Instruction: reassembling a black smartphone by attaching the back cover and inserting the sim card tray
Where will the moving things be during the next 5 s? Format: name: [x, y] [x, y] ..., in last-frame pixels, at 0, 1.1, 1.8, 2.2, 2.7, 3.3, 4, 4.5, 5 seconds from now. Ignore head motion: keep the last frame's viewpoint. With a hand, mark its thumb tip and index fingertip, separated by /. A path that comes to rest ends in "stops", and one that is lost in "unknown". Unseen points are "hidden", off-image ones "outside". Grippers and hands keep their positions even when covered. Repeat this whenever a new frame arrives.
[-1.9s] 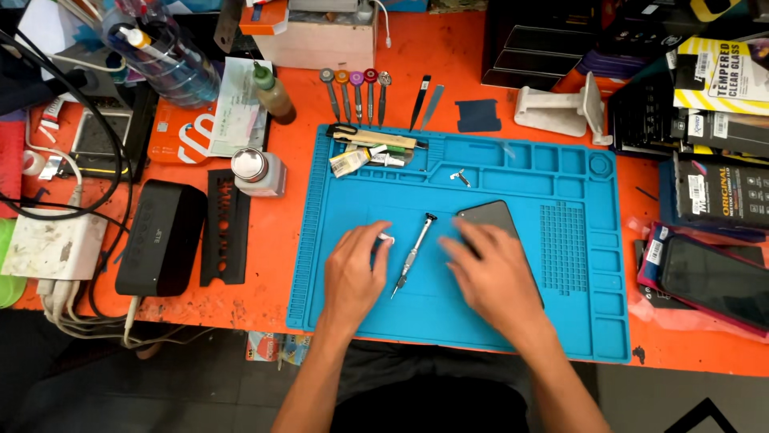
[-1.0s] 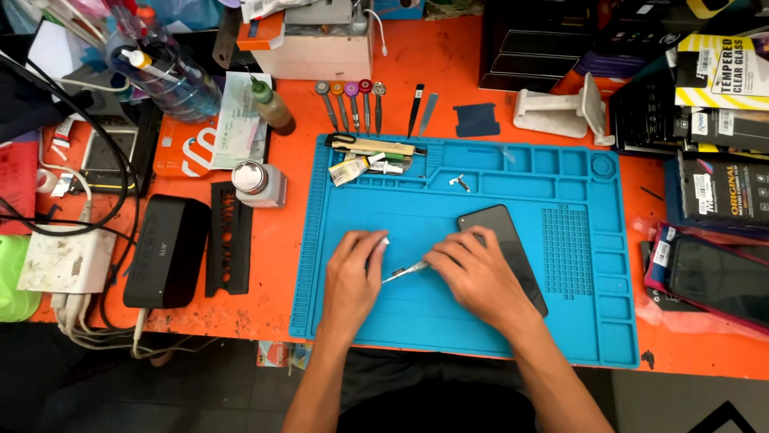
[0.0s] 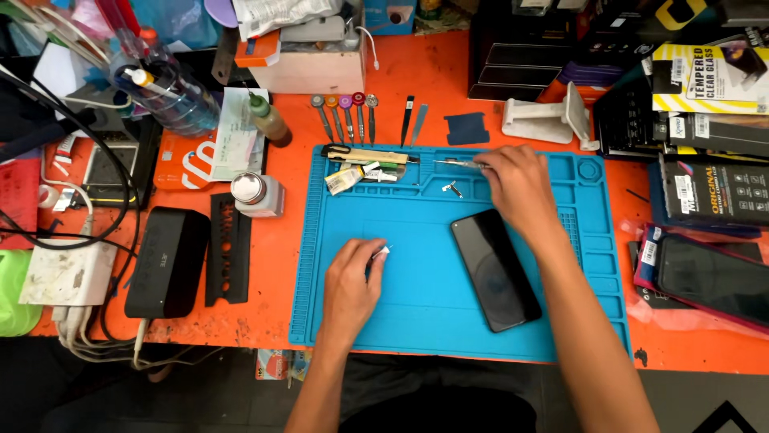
black smartphone with teal back: [495, 269] [495, 269] [495, 269] [495, 269] [495, 269] [492, 269] [474, 292] stops
silver screwdriver with black cap: [465, 164] [468, 139] [443, 129] [440, 123] [436, 117] stops
small white SIM ejector pin: [384, 250] [388, 249] [390, 248] [387, 247] [388, 249] [392, 251] [400, 197] hidden hidden
left hand: [382, 252]/[385, 241] [385, 252]/[391, 244] [388, 251]/[391, 240] [384, 252]/[389, 239] [386, 253]/[390, 240] [389, 254]/[391, 248] [401, 204]/[404, 197] [410, 147]/[413, 144] [413, 143]/[409, 151]
right hand: [484, 172]/[478, 163] [468, 134]/[480, 117] [440, 128]/[443, 108] [426, 120]/[424, 100] [467, 190]/[480, 154] [463, 289]/[510, 213] [463, 276]/[496, 226] [457, 279]/[492, 225] [455, 278]/[491, 226]

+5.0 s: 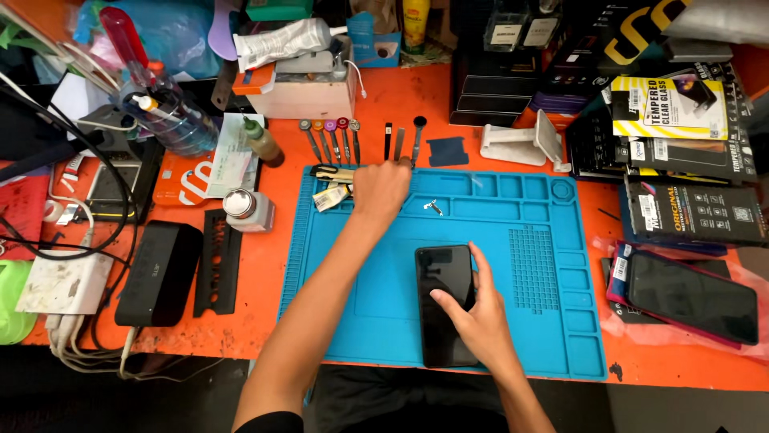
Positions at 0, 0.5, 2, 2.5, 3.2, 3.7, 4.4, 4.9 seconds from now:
black smartphone with teal back: [447, 306] [445, 306] [427, 295] [432, 294] [415, 296] [424, 280] [413, 295] [444, 301]
left hand: [399, 166]/[396, 173] [407, 165]/[400, 173] [405, 296]/[403, 269] [461, 352]/[397, 258] [403, 282]/[409, 282] [412, 286]/[415, 265] [392, 271]/[409, 250] [415, 264]/[410, 279]
right hand: [434, 292]/[469, 242] [433, 292]/[467, 243] [445, 277]/[459, 233] [445, 292]/[442, 249] [448, 293]/[458, 237] [434, 303]/[435, 263] [408, 337]/[414, 285] [441, 277]/[448, 244]

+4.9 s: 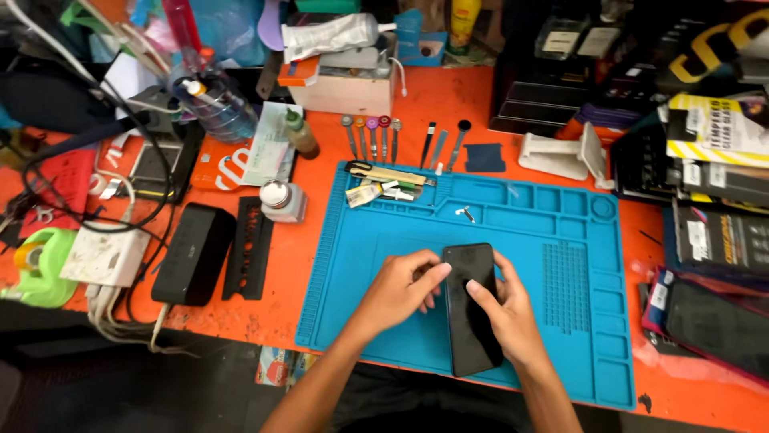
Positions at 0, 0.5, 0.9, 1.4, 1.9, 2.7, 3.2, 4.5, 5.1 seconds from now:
black smartphone with teal back: [472, 308] [477, 311] [477, 313] [485, 306] [499, 299] [496, 300] [490, 311] [487, 359] [484, 311]
small white SIM ejector pin: [439, 170] [439, 170] [439, 170] [439, 170] [439, 170] [445, 212] [451, 249] [463, 314] [450, 277]
left hand: [448, 268]/[440, 283] [423, 194]/[422, 178] [433, 150]/[446, 124] [445, 164]/[449, 160] [461, 211]/[454, 206] [438, 165]/[434, 169] [455, 249]/[454, 249] [468, 319]/[457, 316] [454, 280]/[447, 277]
right hand: [470, 283]/[478, 250] [478, 288]/[489, 254] [477, 289]/[487, 256] [491, 284]/[504, 254] [513, 277]/[521, 255] [508, 278]/[519, 254] [500, 285]/[511, 259] [498, 326]/[502, 292] [489, 293]/[513, 260]

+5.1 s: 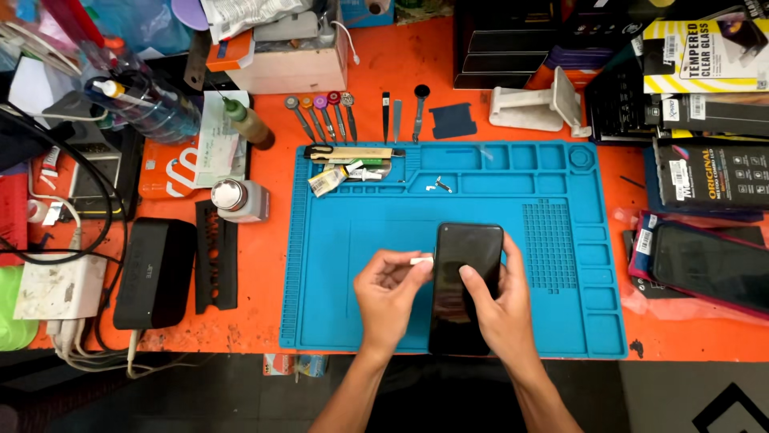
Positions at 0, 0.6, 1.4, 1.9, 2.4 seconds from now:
small white SIM ejector pin: [422, 261] hidden hidden [389, 234] [389, 234]
SIM card tray: hidden hidden [423, 246] [421, 257] [415, 265]
left hand: [427, 263]/[420, 260] [402, 231]/[401, 217] [414, 245]/[423, 234] [419, 264]/[420, 250] [414, 271]/[410, 262]
right hand: [466, 269]/[488, 230] [470, 254]/[493, 216] [460, 256]/[478, 215] [461, 264]/[474, 223] [461, 269]/[473, 228]

